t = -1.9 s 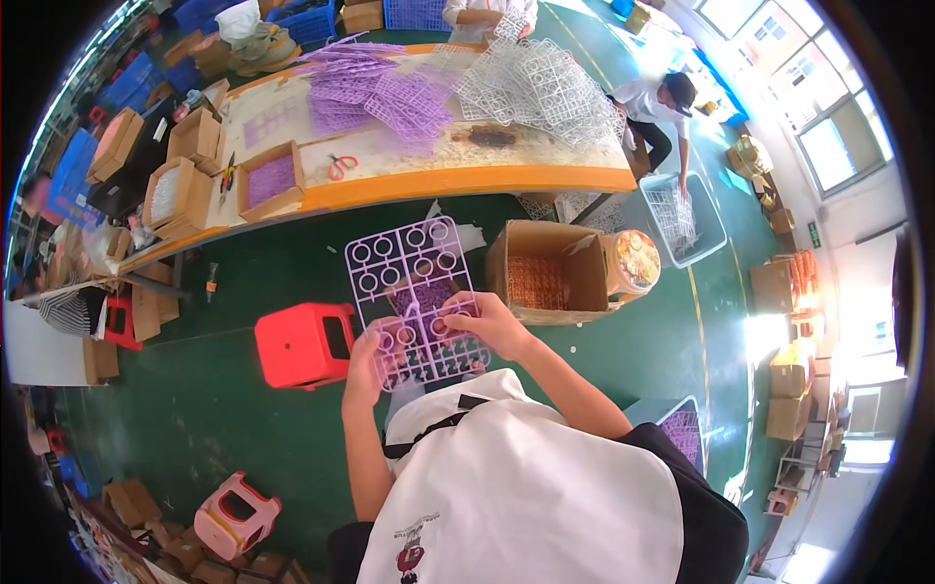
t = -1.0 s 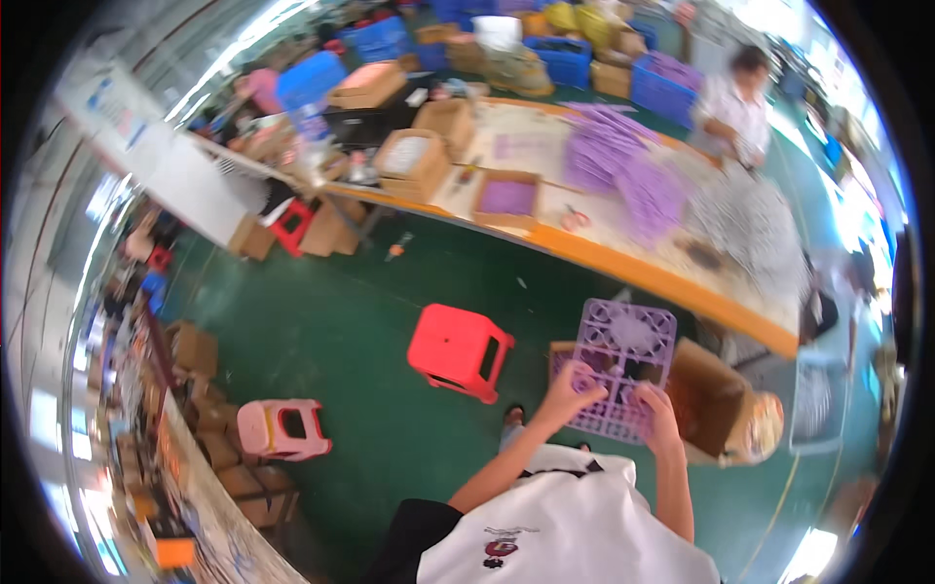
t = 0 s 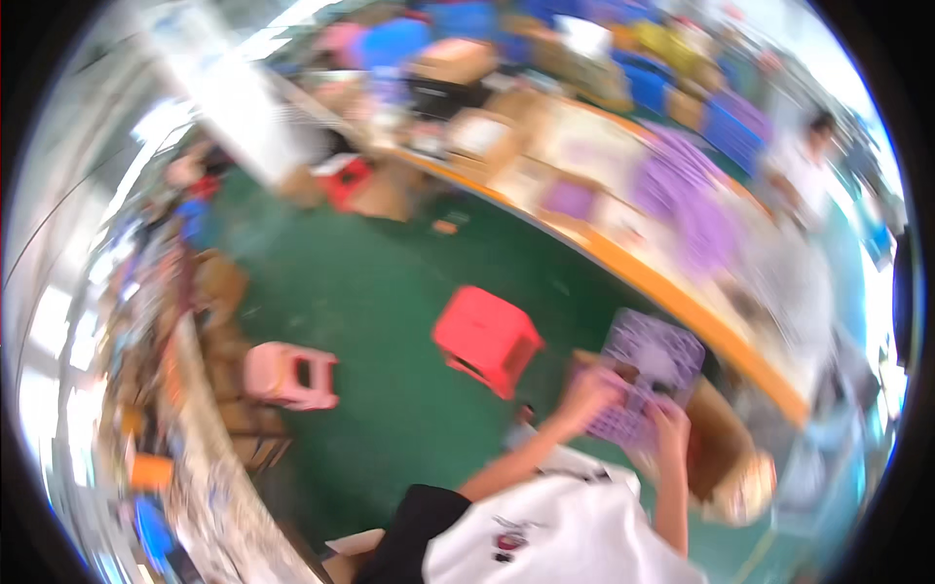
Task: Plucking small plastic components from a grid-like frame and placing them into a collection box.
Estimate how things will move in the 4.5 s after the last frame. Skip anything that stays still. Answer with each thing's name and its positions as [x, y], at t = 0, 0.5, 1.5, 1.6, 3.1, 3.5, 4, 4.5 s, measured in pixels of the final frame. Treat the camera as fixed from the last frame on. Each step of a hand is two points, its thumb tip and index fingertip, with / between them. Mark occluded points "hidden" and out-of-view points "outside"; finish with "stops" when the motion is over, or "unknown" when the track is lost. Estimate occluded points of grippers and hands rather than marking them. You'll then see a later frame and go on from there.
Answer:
purple plastic grid frame: [640, 380] [635, 378] [620, 395] [622, 396] [605, 417] [587, 437] [488, 459] [419, 441]
left hand: [615, 399]/[619, 393] [603, 382]/[608, 376] [604, 366]/[608, 379] [605, 371]/[610, 382] [585, 393]/[586, 387] [553, 425]/[557, 418] [447, 445]/[453, 458] [383, 422]/[389, 435]
right hand: [650, 405]/[645, 400] [652, 396]/[645, 387] [654, 388]/[647, 386] [653, 386]/[645, 384] [621, 386]/[618, 388] [599, 413]/[592, 412] [497, 414]/[507, 426] [428, 385]/[422, 399]

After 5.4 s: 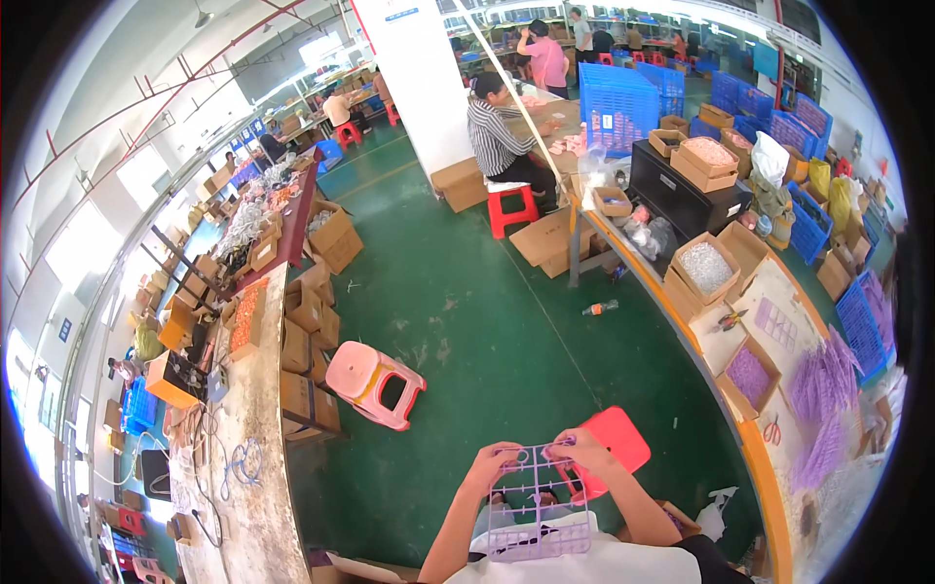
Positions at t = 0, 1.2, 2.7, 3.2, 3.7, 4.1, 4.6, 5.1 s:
purple plastic grid frame: [538, 501] [598, 551] outside outside outside outside outside [735, 570]
left hand: [517, 452]/[521, 448] [620, 494]/[618, 492] [725, 541]/[724, 546] [726, 538]/[716, 548] [740, 532]/[732, 541] [730, 540]/[721, 549] [700, 538]/[698, 558] [691, 547]/[687, 558]
right hand: [554, 448]/[556, 449] [652, 507]/[646, 518] [755, 559]/[749, 553] [750, 577]/[746, 572] [730, 576]/[726, 569] outside outside outside/[729, 581]

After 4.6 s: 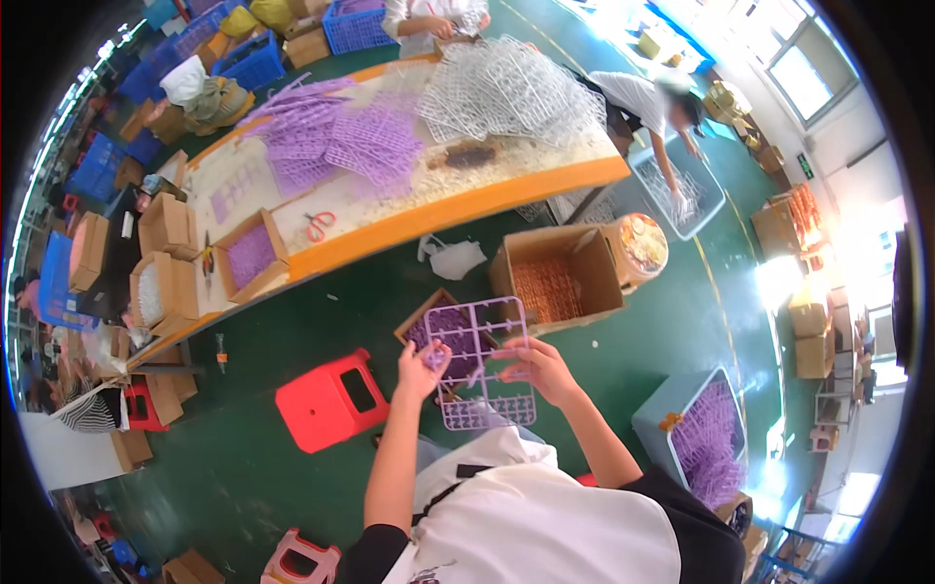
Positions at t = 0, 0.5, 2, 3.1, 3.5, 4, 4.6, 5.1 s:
purple plastic grid frame: [479, 361] [426, 350] [232, 183] stops
purple plastic grid frame: hidden hidden hidden [295, 102] [295, 102] [294, 100] [222, 84] [202, 339]
left hand: [407, 341]/[436, 343] [391, 382]/[416, 375] [307, 419]/[308, 413] [290, 396]/[293, 392] [289, 386]/[292, 384] [287, 385]/[290, 383] [274, 376]/[277, 372] [201, 378]/[213, 357]
right hand: [521, 352]/[508, 347] [470, 340]/[460, 332] [257, 181]/[254, 182] [286, 124]/[297, 107] [308, 118]/[297, 109] [311, 94]/[308, 89] [248, 76]/[240, 69] [212, 318]/[198, 326]

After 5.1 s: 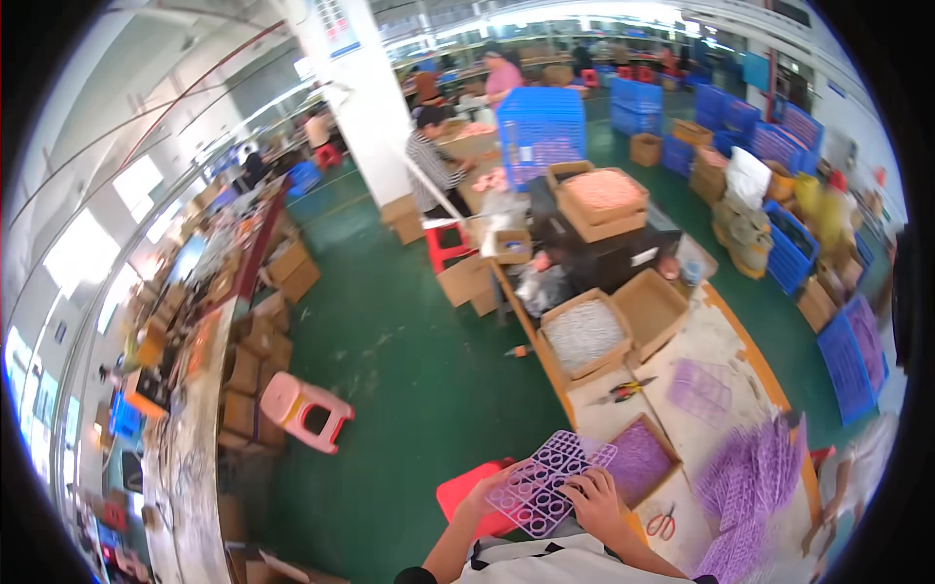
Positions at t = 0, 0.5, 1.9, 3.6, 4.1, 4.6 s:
purple plastic grid frame: [551, 483] [448, 532] outside outside outside outside
left hand: [507, 469]/[530, 464] [438, 523]/[452, 515] outside outside outside outside
right hand: [575, 500]/[566, 490] [475, 547]/[459, 538] outside outside outside outside

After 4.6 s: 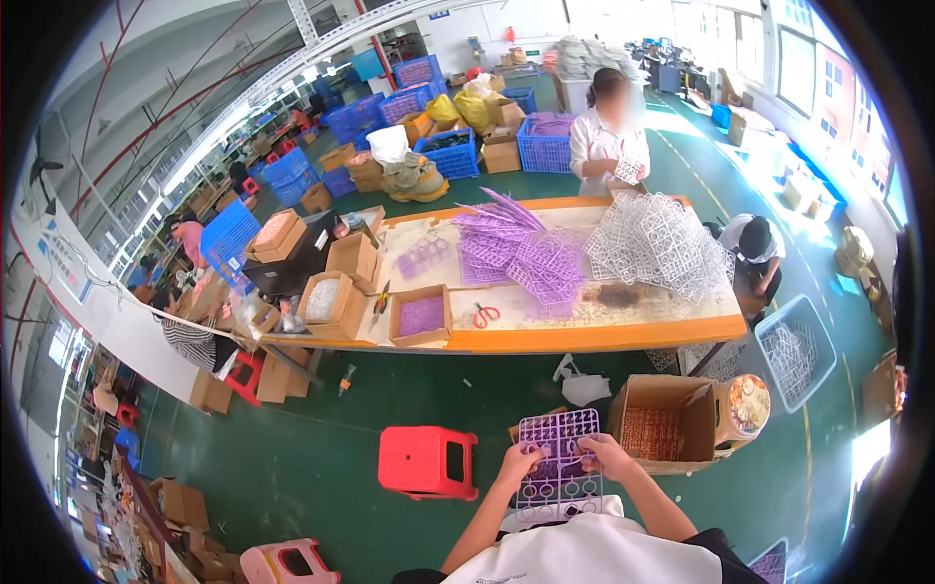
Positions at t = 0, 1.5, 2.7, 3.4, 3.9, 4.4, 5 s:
purple plastic grid frame: [560, 464] [561, 468] [559, 458] [552, 452] [552, 440] [547, 431] [546, 429]
left hand: [547, 450]/[540, 451] [535, 451]/[543, 445] [522, 423]/[531, 426] [511, 421]/[526, 413] [513, 421]/[522, 415] [532, 457]/[525, 446] [533, 452]/[525, 440]
right hand: [580, 443]/[580, 447] [586, 445]/[584, 449] [603, 408]/[576, 417] [577, 427]/[570, 424] [572, 446]/[563, 444] [561, 452]/[563, 449] [562, 448]/[553, 451]

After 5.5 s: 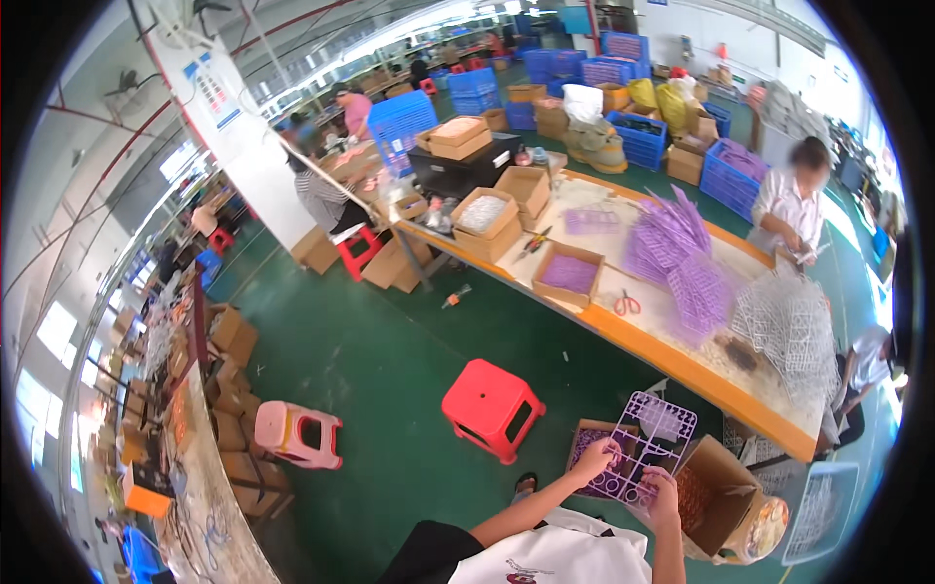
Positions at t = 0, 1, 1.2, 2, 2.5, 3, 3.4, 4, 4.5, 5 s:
purple plastic grid frame: [641, 450] [656, 441] [655, 441] [653, 443] [643, 426] [644, 419] [653, 418] [649, 427] [648, 429] [646, 434]
left hand: [614, 458]/[620, 452] [633, 448]/[627, 444] [630, 449]/[624, 452] [613, 474]/[614, 472] [606, 462]/[606, 462] [613, 460]/[614, 457] [622, 457]/[616, 455] [618, 461]/[610, 452] [617, 465]/[616, 461] [613, 460]/[615, 459]
right hand: [652, 480]/[649, 475] [661, 465]/[668, 479] [664, 461]/[666, 475] [659, 474]/[657, 489] [643, 482]/[640, 480] [643, 472]/[647, 471] [648, 469]/[652, 472] [642, 470]/[642, 473] [645, 471]/[646, 481] [638, 477]/[632, 482]

